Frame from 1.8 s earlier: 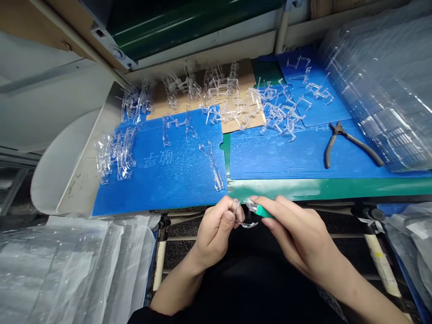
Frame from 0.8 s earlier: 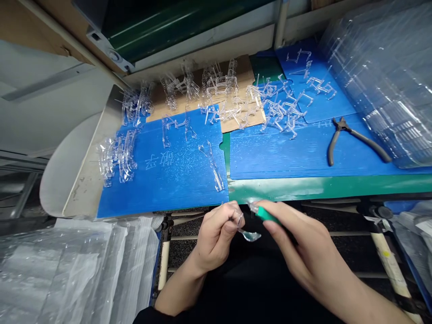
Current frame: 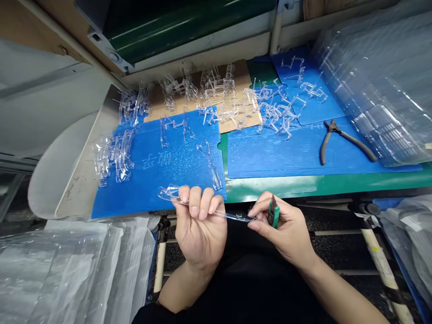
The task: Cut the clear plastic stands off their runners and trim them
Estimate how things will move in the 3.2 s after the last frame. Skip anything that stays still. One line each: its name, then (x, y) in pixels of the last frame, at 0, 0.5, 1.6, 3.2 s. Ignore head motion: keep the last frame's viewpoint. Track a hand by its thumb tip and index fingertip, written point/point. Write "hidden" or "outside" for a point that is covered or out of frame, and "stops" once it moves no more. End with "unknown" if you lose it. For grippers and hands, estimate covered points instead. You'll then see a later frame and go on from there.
green utility knife: (275, 212) (295, 206) (252, 227) (284, 220)
clear plastic stand: (206, 208) (227, 206) (208, 212) (229, 237)
left hand: (173, 191)/(184, 208) (233, 220)/(200, 186) (226, 224)/(228, 216) (244, 259)/(237, 242)
right hand: (245, 220)/(249, 217) (259, 207)/(263, 210) (255, 228)/(236, 210) (254, 219)/(249, 217)

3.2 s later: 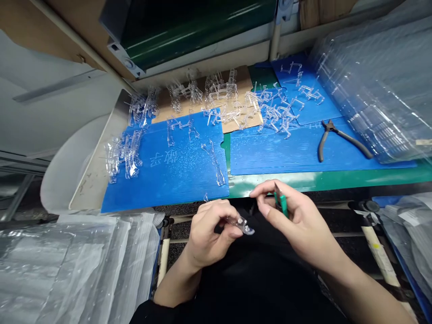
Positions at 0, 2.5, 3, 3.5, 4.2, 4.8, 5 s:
green utility knife: (282, 203) hidden hidden (320, 197) (247, 219) (246, 225) (245, 226)
clear plastic stand: (215, 164) hidden hidden (240, 179) (217, 212) (221, 219) (221, 221)
right hand: (255, 203)/(251, 202) outside unknown

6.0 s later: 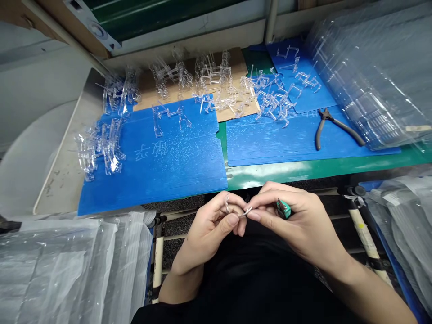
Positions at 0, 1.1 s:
green utility knife: (283, 209) (248, 218)
clear plastic stand: (237, 211) (234, 219)
left hand: (234, 215)/(246, 212) (226, 215)/(234, 230)
right hand: (245, 207)/(247, 220) (260, 228)/(233, 210)

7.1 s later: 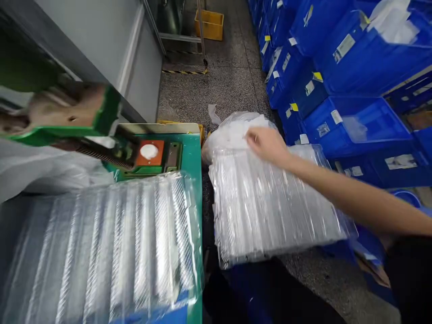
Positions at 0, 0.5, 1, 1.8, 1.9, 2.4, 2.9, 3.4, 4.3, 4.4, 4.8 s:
clear plastic tray: (278, 203) (289, 187) (289, 187) (289, 187) (289, 187) (289, 187) (289, 187) (289, 187) hidden hidden hidden
white foam sheet: hidden hidden (296, 114) (288, 223) (287, 206) (294, 204) (293, 209) (280, 202) (291, 186) stops
white foam sheet: (44, 171) (44, 171) (44, 171) (44, 171) (44, 171) (44, 171) (44, 171) (44, 171) (44, 171) (44, 171) (12, 160)

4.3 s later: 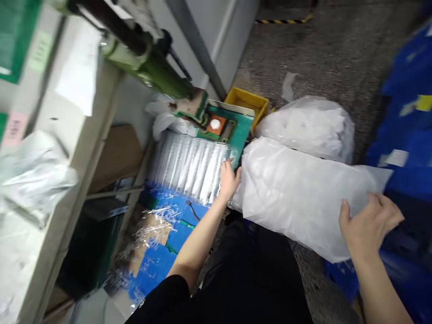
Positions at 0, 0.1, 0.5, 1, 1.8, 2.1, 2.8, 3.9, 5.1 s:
white foam sheet: (169, 121) (169, 121) (165, 117) (161, 209) (164, 267) (157, 269) (173, 214) (137, 260) outside
white foam sheet: hidden hidden hidden (165, 114) (165, 114) (165, 114) (167, 106) (184, 211) (185, 312)
left hand: (237, 169)/(233, 162) (223, 166)/(220, 159) (164, 124)/(164, 121) (169, 240)/(165, 240) (151, 268)/(167, 255) (147, 267)/(157, 259) (164, 219)/(174, 215) (119, 278)/(131, 268) outside
right hand: (337, 199)/(359, 189) (300, 203)/(309, 187) (278, 229)/(275, 215) (201, 209)/(200, 202) (143, 269)/(156, 264) (152, 271)/(156, 264) (129, 144)/(125, 136) (136, 249)/(144, 248) outside

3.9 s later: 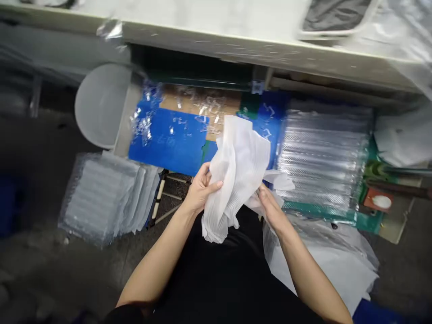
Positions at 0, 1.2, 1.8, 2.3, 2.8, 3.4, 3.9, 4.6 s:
white foam sheet: (231, 176) (81, 205) (103, 180) (73, 189) stops
white foam sheet: (270, 187) (153, 182) (157, 160) (134, 176) (141, 185) (121, 207) (118, 202) (85, 201)
left hand: (224, 182)/(217, 166) (58, 226)/(57, 221) (95, 198)/(89, 192) (59, 195)/(53, 191) (36, 217)/(54, 206) (18, 245)/(32, 234) (54, 270)/(56, 265) (8, 267)/(15, 271)
right hand: (256, 187)/(245, 179) (99, 184)/(106, 180) (106, 158)/(113, 152) outside/(14, 190) unknown

